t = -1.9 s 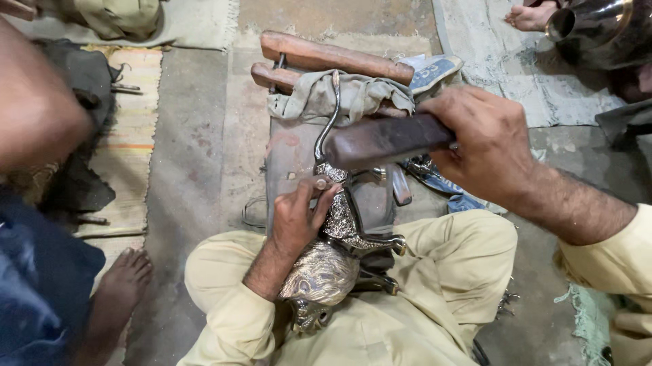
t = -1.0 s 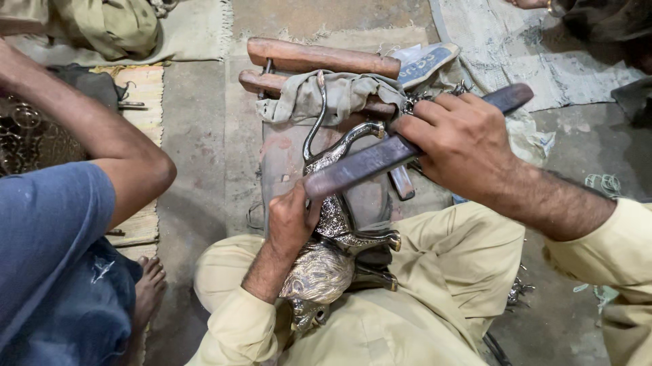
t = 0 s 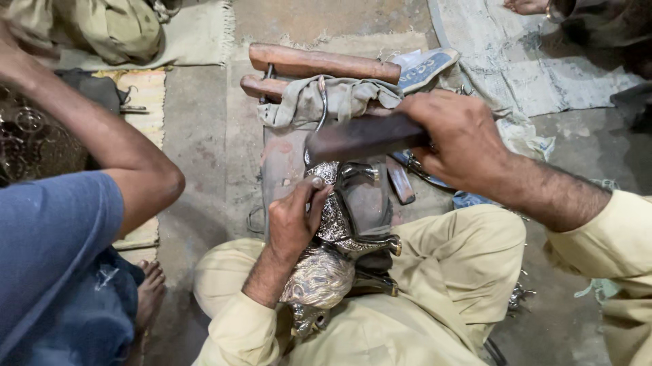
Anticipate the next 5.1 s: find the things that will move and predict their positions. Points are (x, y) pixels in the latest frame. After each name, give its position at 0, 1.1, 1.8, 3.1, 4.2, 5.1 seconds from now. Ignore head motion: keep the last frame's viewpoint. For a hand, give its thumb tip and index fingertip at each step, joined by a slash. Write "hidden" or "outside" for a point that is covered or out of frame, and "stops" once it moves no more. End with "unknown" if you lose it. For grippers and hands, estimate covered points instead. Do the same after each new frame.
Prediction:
dark flat wooden mallet stick: (403, 132) (424, 141) (418, 134) (430, 142) (441, 135) (424, 149)
right hand: (410, 138)/(400, 121) (413, 140)/(404, 130) (407, 139)/(400, 118) (423, 140)/(413, 131) (419, 141)/(415, 123) (433, 149)/(431, 132)

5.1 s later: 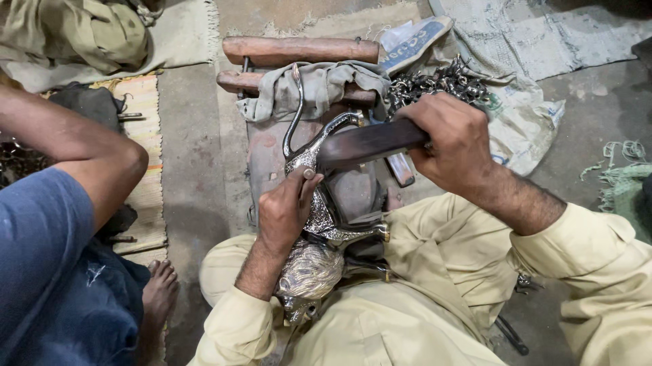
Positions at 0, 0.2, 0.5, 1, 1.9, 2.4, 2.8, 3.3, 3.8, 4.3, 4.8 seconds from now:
dark flat wooden mallet stick: (399, 135) (407, 138) (418, 126) (411, 128) (398, 145) (398, 134) (401, 134) (399, 134) (438, 152) (445, 226) (445, 232)
small engraving chisel: (308, 178) hidden hidden hidden (317, 178) (311, 181) (311, 182) (311, 182) (247, 188) (250, 215) (256, 229)
left hand: (318, 180)/(304, 168) (312, 183)/(302, 173) (311, 183)/(301, 170) (315, 179)/(302, 168) (317, 182)/(312, 171) (314, 180)/(307, 160) (315, 181)/(306, 169) (320, 179)/(310, 170) (262, 188)/(247, 179) (259, 216)/(252, 204) (263, 229)/(257, 217)
right hand: (409, 135)/(403, 117) (392, 133)/(392, 122) (397, 132)/(389, 120) (400, 131)/(394, 119) (410, 137)/(404, 121) (406, 140)/(393, 118) (401, 138)/(391, 118) (415, 138)/(407, 115) (430, 180)/(437, 162) (424, 224)/(426, 221) (424, 237)/(432, 212)

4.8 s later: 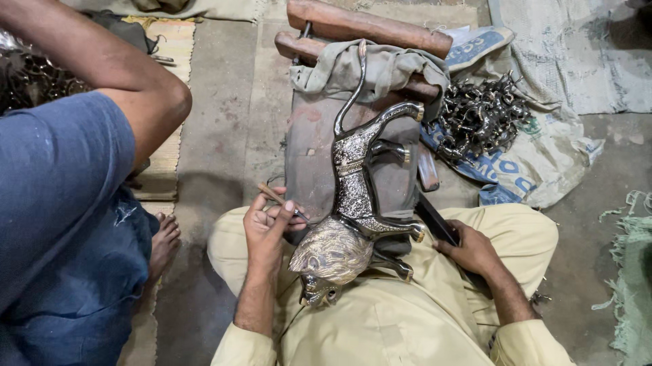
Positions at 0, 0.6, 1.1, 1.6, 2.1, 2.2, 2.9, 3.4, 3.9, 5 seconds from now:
engraved metal lion figurine: (354, 199) (354, 199) (354, 199) (354, 199) (354, 199) (354, 199) (367, 163) (354, 162) (350, 164) (356, 170)
dark flat wooden mallet stick: (455, 245) (460, 226) (466, 236) (430, 222) stops
small engraving chisel: (282, 201) (291, 203) (282, 204) (276, 207) (283, 212) (279, 208) (360, 136) (292, 152) (292, 144) (217, 199)
left hand: (290, 203)/(284, 190) (295, 203)/(293, 190) (290, 203)/(286, 192) (283, 210)/(285, 200) (279, 206)/(291, 210) (278, 207)/(291, 211) (361, 146)/(357, 150) (302, 157)/(302, 162) (301, 153)/(294, 156) (232, 192)/(230, 186)
right hand: (435, 246)/(447, 224) (449, 228)/(445, 219) (455, 243)/(460, 231) (432, 217)/(436, 200) (376, 257)/(381, 220) (375, 258)/(378, 222) (340, 213)/(345, 200) (340, 211)/(348, 195) (335, 208)/(343, 202) (416, 150)/(422, 128)

